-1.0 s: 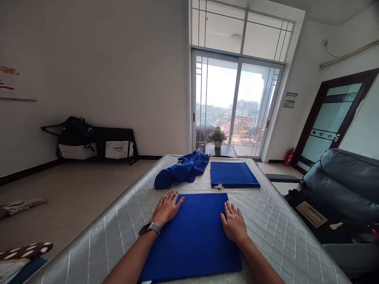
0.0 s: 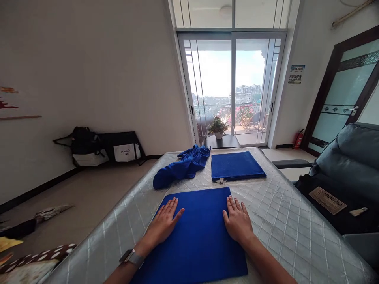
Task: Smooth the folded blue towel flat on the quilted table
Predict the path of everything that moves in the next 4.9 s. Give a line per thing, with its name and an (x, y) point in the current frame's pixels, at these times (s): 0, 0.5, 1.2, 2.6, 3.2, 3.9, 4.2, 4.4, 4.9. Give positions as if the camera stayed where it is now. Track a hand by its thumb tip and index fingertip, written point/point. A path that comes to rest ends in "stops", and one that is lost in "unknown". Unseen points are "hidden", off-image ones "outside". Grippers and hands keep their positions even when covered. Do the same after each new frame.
left hand: (182, 213)/(179, 201) (173, 214)/(169, 202) (204, 225)/(207, 212) (167, 222)/(165, 209) (215, 244)/(216, 219) (195, 233)/(194, 212) (172, 229)/(168, 212) (173, 227)/(167, 211) (165, 225)/(165, 209)
right hand: (225, 211)/(228, 198) (224, 211)/(226, 198) (221, 224)/(228, 208) (222, 224)/(227, 208) (222, 228)/(227, 213) (223, 228)/(228, 212) (223, 229)/(228, 213) (223, 230)/(228, 213) (221, 240)/(228, 220)

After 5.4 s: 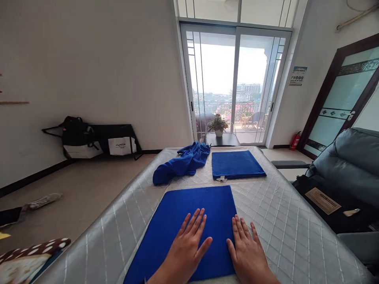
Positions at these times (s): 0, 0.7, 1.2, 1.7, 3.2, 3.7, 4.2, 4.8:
left hand: (209, 240)/(209, 215) (178, 241)/(176, 217) (161, 243)/(165, 224) (159, 226)/(154, 210) (157, 261)/(154, 235) (159, 257)/(155, 233) (168, 252)/(168, 226) (228, 218)/(223, 202)
right hand: (227, 239)/(232, 220) (228, 239)/(232, 219) (225, 251)/(231, 225) (224, 252)/(231, 227) (223, 250)/(231, 226) (225, 227)/(229, 212) (223, 217)/(229, 202) (227, 218)/(229, 203)

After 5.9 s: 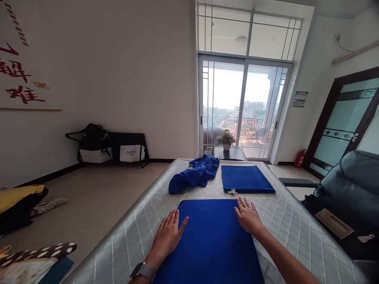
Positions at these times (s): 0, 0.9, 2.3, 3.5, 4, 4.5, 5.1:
left hand: (184, 226)/(182, 213) (238, 215)/(236, 205) (194, 209)/(186, 201) (241, 228)/(239, 212) (218, 228)/(213, 212) (190, 225)/(182, 211) (191, 225)/(184, 211)
right hand: (236, 211)/(238, 201) (237, 210)/(238, 200) (236, 211)/(237, 200) (237, 226)/(238, 212) (237, 223)/(240, 210) (236, 223)/(239, 211) (236, 229)/(239, 215)

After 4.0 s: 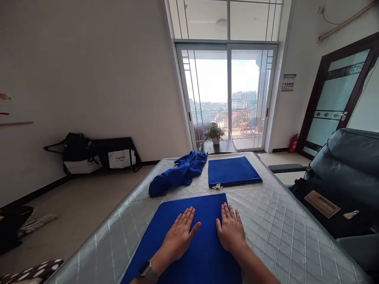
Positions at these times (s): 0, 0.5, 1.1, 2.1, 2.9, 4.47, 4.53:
left hand: (198, 227)/(195, 210) (169, 227)/(163, 213) (169, 227)/(164, 213) (203, 234)/(201, 214) (165, 242)/(163, 223) (182, 251)/(182, 227) (199, 258)/(200, 231)
right hand: (218, 219)/(223, 205) (217, 219)/(222, 205) (216, 226)/(221, 210) (219, 232)/(223, 216) (218, 233)/(224, 216) (217, 255)/(226, 232) (218, 255)/(226, 232)

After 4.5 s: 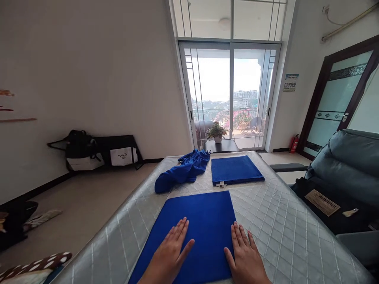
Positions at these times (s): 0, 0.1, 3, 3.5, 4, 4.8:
left hand: (190, 243)/(189, 221) (206, 249)/(207, 225) unknown

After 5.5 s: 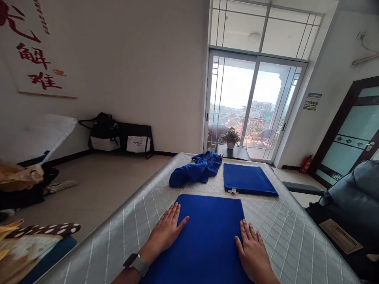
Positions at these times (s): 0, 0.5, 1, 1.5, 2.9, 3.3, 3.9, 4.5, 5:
left hand: (186, 220)/(179, 205) (186, 220)/(179, 205) (187, 220)/(179, 205) (188, 219)/(179, 205) (241, 213)/(236, 204) (201, 205)/(195, 195) (194, 204)/(186, 195) stops
right hand: (236, 238)/(241, 223) (236, 238)/(241, 223) (237, 239)/(241, 223) (234, 213)/(237, 202) (238, 212)/(237, 202) stops

